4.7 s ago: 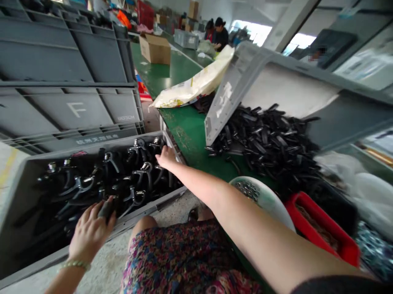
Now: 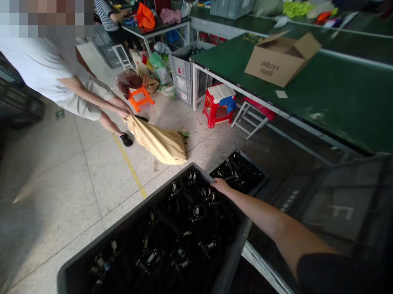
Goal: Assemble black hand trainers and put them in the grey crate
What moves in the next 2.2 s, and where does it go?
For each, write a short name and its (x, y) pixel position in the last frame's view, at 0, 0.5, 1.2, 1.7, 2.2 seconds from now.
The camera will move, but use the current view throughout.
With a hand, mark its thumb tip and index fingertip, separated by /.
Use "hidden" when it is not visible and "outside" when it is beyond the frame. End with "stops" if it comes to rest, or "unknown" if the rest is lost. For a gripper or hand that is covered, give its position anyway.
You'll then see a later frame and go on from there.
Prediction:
grey crate of hand trainers: (163, 243) (231, 176) (236, 177) stops
right hand: (209, 183)/(211, 181) (257, 144)/(262, 150) (260, 164)/(264, 163) (230, 194)/(230, 195) (224, 218)/(226, 224)

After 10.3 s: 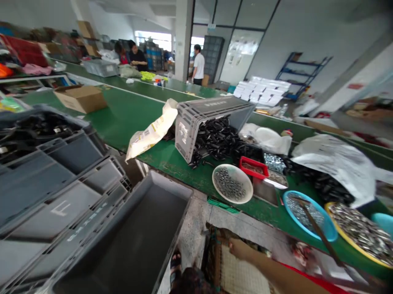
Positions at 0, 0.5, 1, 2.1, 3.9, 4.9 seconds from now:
chair with woven seat: (239, 265) (266, 276) (300, 284) hidden hidden hidden
right hand: (231, 258)/(229, 256) (251, 285)/(247, 281) (267, 254)/(264, 252) (284, 167)/(282, 168) (279, 166)/(279, 166) (270, 199)/(267, 199)

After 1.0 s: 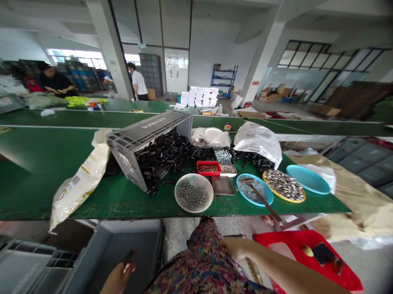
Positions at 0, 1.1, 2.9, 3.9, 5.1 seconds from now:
left hand: (133, 264)/(134, 266) (208, 169)/(207, 171) (216, 162)/(216, 161) (225, 193)/(222, 188) (210, 189)/(208, 190)
right hand: (227, 253)/(224, 254) (228, 158)/(227, 160) (225, 158)/(226, 158) (224, 193)/(221, 194) (230, 200)/(227, 198)

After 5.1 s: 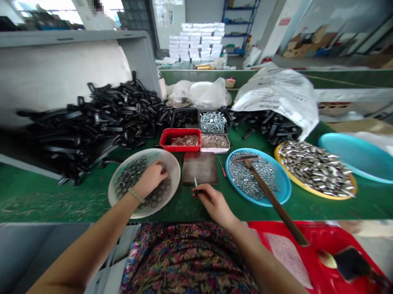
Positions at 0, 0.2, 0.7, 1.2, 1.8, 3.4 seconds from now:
bolt with black knob: (196, 186) (195, 188) (267, 184) (249, 184) (203, 185) (193, 175)
steel coil spring: hidden (191, 180) (264, 177) (247, 178) (200, 181) (192, 170)
left hand: (170, 173)/(169, 175) (193, 181)/(193, 176) (250, 180)/(250, 183) (242, 176)/(244, 173) (200, 177)/(202, 176) (160, 150)/(159, 144)
right hand: (199, 196)/(195, 192) (203, 197)/(194, 189) (270, 190)/(269, 185) (255, 192)/(251, 187) (211, 191)/(204, 189) (202, 183)/(191, 179)

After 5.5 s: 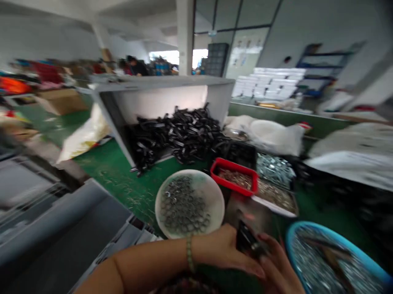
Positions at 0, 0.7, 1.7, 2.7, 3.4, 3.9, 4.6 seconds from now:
wooden-handled hammer: (336, 270) (336, 270) (336, 270) (278, 222) outside stops
black hand trainer handle: (244, 238) (250, 222) (252, 224) (253, 225) (260, 222) (252, 222) (242, 218)
bolt with black knob: (259, 247) hidden hidden hidden hidden (265, 218) (256, 217)
left hand: (269, 276)/(265, 249) (247, 229)/(261, 224) (249, 230)/(255, 216) (248, 230)/(253, 217) (264, 208)/(264, 206) (268, 221)/(258, 207) (257, 222)/(251, 207)

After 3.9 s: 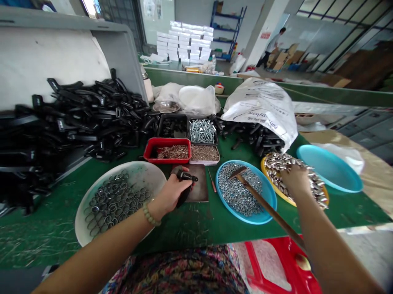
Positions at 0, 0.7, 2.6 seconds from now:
black hand trainer handle: (183, 188) (175, 189) (180, 187)
chrome metal cap: hidden (203, 182) (175, 165)
left hand: (194, 180)/(187, 171) (186, 186)/(181, 175) (179, 169)/(177, 173)
right hand: (281, 166)/(284, 165) (202, 186)/(201, 179) (232, 141)/(234, 141)

